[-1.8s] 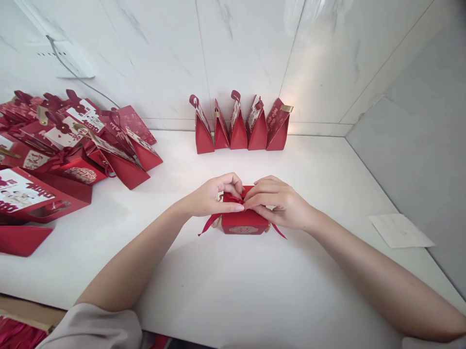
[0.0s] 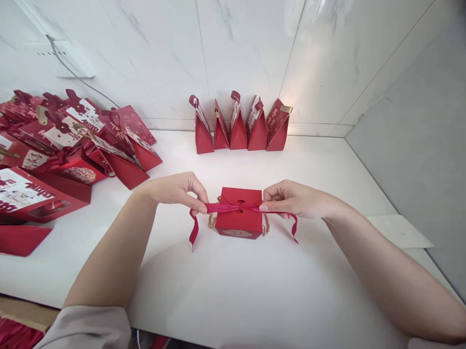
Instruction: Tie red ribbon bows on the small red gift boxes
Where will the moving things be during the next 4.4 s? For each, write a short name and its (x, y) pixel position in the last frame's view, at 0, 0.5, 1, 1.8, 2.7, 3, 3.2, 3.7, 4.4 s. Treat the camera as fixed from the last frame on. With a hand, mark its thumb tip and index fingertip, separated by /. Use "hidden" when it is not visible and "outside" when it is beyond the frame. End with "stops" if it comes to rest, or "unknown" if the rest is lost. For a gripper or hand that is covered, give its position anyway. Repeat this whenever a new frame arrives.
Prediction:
left hand: (207, 213)/(207, 216) (235, 208)/(230, 213) (241, 210)/(242, 208) (245, 210)/(246, 210) (243, 210)/(242, 197) (227, 209)/(235, 189) (217, 201)/(217, 193) unknown
right hand: (261, 211)/(277, 214) (259, 210)/(273, 214) (260, 212)/(261, 217) (247, 204)/(235, 203) (250, 203)/(251, 205) (260, 208)/(254, 206) (279, 207)/(275, 213) (257, 216)/(272, 223) (258, 211)/(262, 227)

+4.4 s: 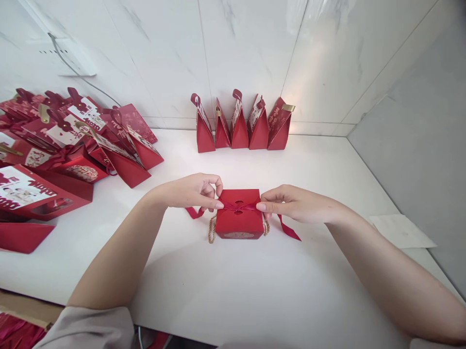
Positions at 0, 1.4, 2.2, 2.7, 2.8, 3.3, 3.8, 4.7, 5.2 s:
left hand: (224, 206)/(216, 201) (236, 206)/(233, 209) (240, 216)/(245, 210) (244, 207)/(246, 211) (243, 207)/(244, 208) (246, 206)/(237, 202) (241, 200)/(235, 202) (243, 200)/(237, 204) (243, 209)/(243, 204)
right hand: (260, 210)/(264, 225) (260, 208)/(267, 218) (246, 205)/(240, 209) (247, 208)/(249, 200) (248, 209)/(247, 202) (250, 199)/(246, 208) (247, 201)/(245, 204) (251, 205)/(246, 213) (251, 209)/(247, 215)

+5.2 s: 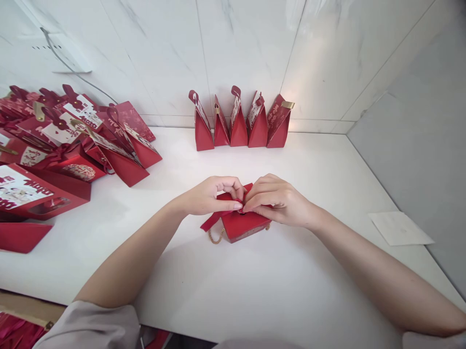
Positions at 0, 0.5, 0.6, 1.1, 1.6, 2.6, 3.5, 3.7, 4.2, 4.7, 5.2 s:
left hand: (242, 207)/(242, 203) (241, 211)/(241, 205) (237, 211)/(241, 206) (235, 207)/(242, 207) (232, 205)/(237, 206) (230, 204)/(224, 209) (229, 204)/(231, 207) (229, 203)/(232, 208) (215, 210)/(217, 214) (214, 202)/(219, 203) (233, 208)/(238, 208)
right hand: (250, 207)/(246, 213) (251, 207)/(247, 213) (251, 207)/(247, 212) (248, 205)/(250, 204) (248, 206)/(250, 207) (244, 204)/(242, 209) (248, 203)/(248, 210) (247, 204)/(247, 211) (251, 201)/(253, 209) (257, 201)/(256, 206) (258, 206)/(254, 210)

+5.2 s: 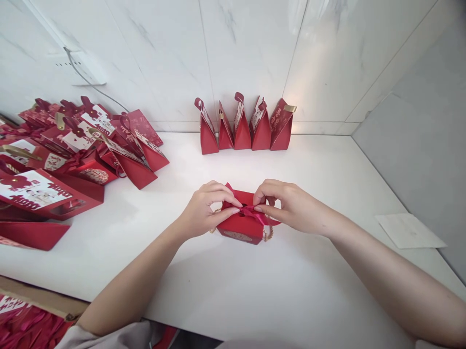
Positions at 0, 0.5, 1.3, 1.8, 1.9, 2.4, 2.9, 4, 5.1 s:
left hand: (237, 209)/(242, 208) (225, 220)/(245, 218) (224, 210)/(234, 205) (228, 210)/(233, 210) (228, 209)/(232, 209) (232, 212)/(234, 211) (231, 210)/(228, 213) (232, 211)/(227, 218) (234, 210)/(224, 222)
right hand: (261, 207)/(258, 211) (261, 207)/(242, 200) (256, 204)/(249, 203) (254, 208)/(251, 204) (255, 207)/(251, 203) (253, 208)/(250, 211) (250, 211)/(251, 214) (253, 213)/(252, 216) (250, 214)/(261, 220)

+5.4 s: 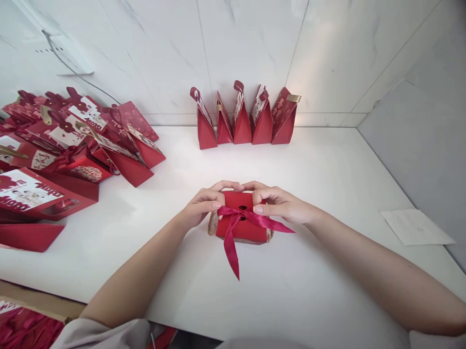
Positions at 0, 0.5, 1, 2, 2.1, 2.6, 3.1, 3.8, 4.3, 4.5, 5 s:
small red gift box: (242, 217) (241, 216) (242, 217) (242, 220) (243, 220) (241, 221) (247, 222) (248, 225) (249, 225) (248, 225) (253, 213)
red satin ribbon: (242, 212) (241, 209) (244, 211) (242, 214) (242, 214) (243, 214) (250, 216) (249, 218) (249, 219) (249, 218) (253, 205)
left hand: (226, 205)/(216, 218) (230, 203)/(218, 216) (239, 209)/(218, 218) (234, 200)/(236, 216) (235, 201)/(233, 217) (236, 206)/(224, 220) (248, 217)/(247, 215) (248, 221)/(247, 219) (247, 220)/(246, 219) (248, 221)/(246, 220) (228, 202)/(222, 209)
right hand: (253, 208)/(266, 215) (258, 187)/(258, 188) (264, 218)/(281, 234) (291, 220)/(287, 223) (281, 202)/(271, 204) (255, 208)/(257, 215) (257, 207)/(257, 217) (249, 208)/(267, 215) (250, 211)/(258, 219) (251, 206)/(261, 219) (262, 183)/(268, 201)

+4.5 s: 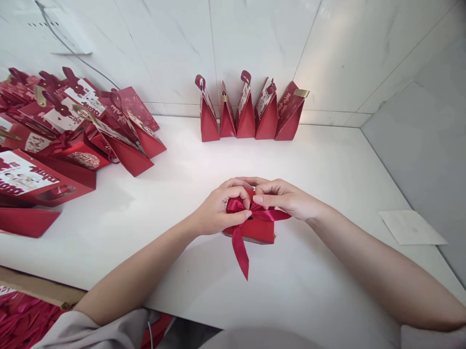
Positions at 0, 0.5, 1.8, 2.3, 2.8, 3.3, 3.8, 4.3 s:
small red gift box: (250, 217) (256, 206) (242, 193) (245, 194) (247, 193) (251, 197) (247, 202) (247, 205)
red satin ribbon: (252, 210) (257, 198) (244, 184) (247, 186) (249, 187) (253, 191) (248, 196) (247, 199)
left hand: (250, 214)/(248, 213) (231, 193)/(225, 200) (227, 188)/(222, 210) (230, 195)/(230, 209) (232, 196)/(230, 210) (220, 228)/(219, 237) (234, 199)/(232, 191) (236, 198)/(228, 209)
right hand: (255, 198)/(264, 212) (267, 176)/(272, 195) (251, 173)/(255, 192) (256, 174)/(268, 192) (257, 176)/(267, 193) (269, 161)/(271, 190) (257, 184)/(258, 198) (256, 183)/(266, 203)

